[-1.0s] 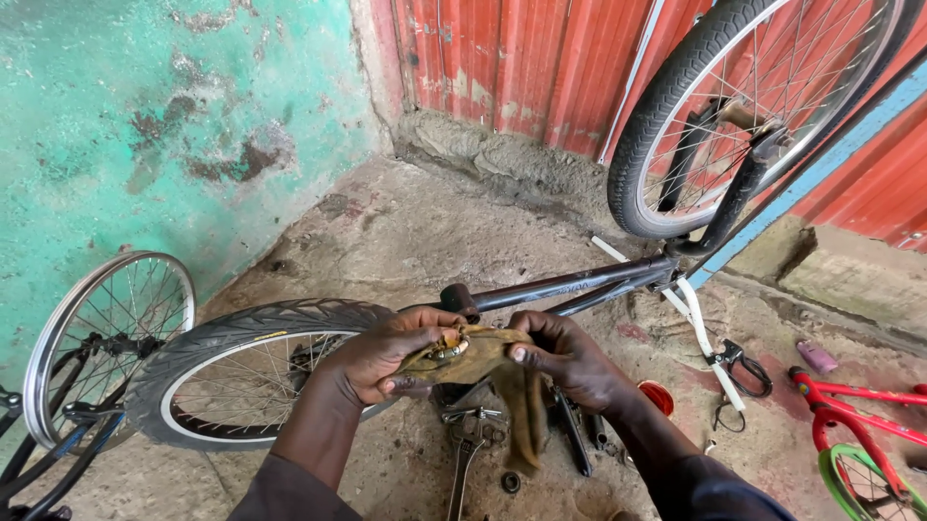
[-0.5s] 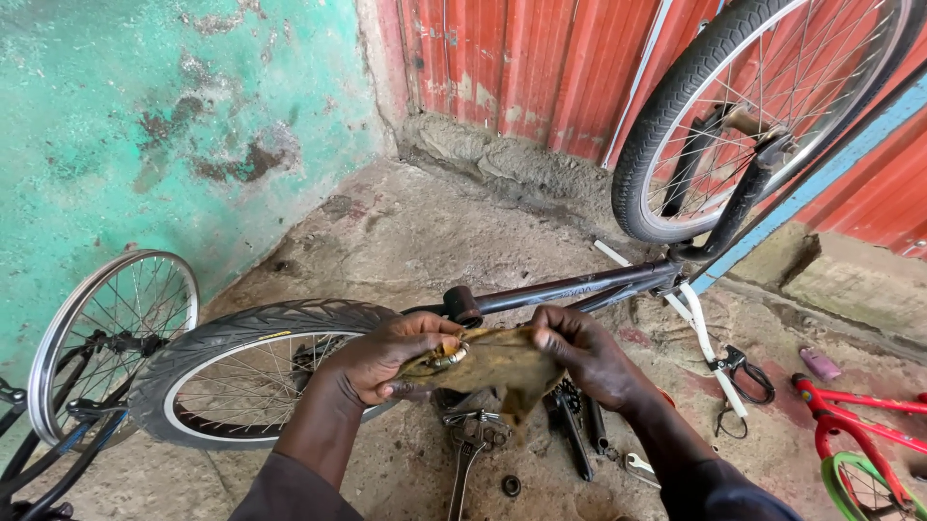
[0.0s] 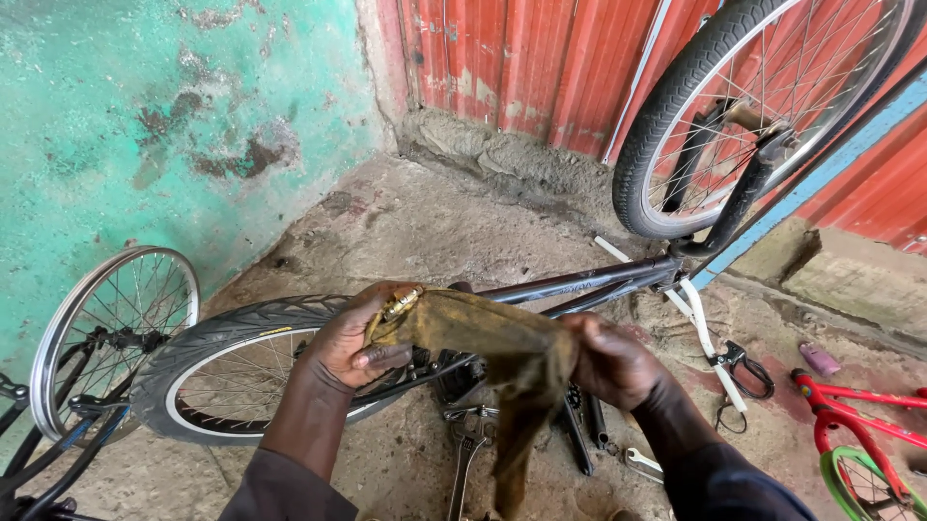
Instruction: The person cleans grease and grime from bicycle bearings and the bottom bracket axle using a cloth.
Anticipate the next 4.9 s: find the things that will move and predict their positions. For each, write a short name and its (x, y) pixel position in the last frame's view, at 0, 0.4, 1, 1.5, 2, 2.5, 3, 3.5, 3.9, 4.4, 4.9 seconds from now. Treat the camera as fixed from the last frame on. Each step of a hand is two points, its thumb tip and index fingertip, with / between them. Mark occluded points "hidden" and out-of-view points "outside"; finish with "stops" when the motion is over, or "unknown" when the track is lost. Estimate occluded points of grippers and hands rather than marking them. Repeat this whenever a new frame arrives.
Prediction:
dirty olive-brown cloth: (507, 355) (539, 378) (513, 358) (529, 366) (548, 340) (539, 344) (535, 359) (535, 367) (520, 364) (534, 366) (525, 362)
metal ball bearing ring: (401, 304) (442, 313) (491, 321) (533, 327) (575, 308) (557, 311) (532, 336) (524, 340) (524, 339) (524, 337) hidden
left hand: (393, 292)/(415, 293) (438, 302)/(455, 300) (499, 312)/(500, 319) (461, 290)/(479, 312) (457, 309)/(464, 303) (457, 298)/(470, 305) (486, 334)/(511, 311) (507, 333)/(511, 326) (498, 328)/(501, 321) stops
right hand: (578, 327)/(554, 325) (526, 346)/(500, 343) (509, 338)/(498, 339) (538, 319)/(530, 334) (564, 301)/(550, 323) (567, 292)/(548, 321) (547, 311)/(546, 332) (533, 323)/(531, 347) (511, 332)/(508, 353) (542, 326)/(537, 351) (520, 325)/(520, 336)

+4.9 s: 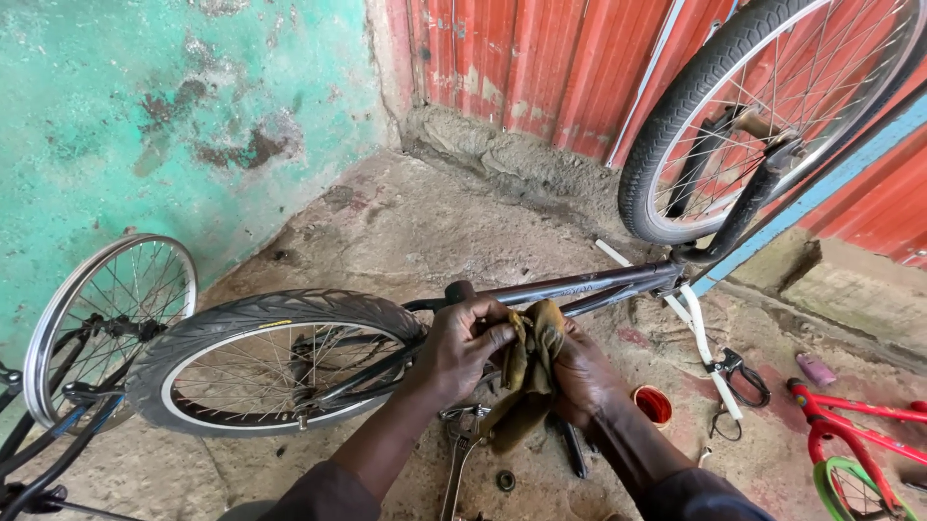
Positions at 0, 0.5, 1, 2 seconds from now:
right hand: (527, 322)/(526, 333) (534, 316)/(517, 331) (513, 339)/(508, 346) (550, 310)/(527, 329)

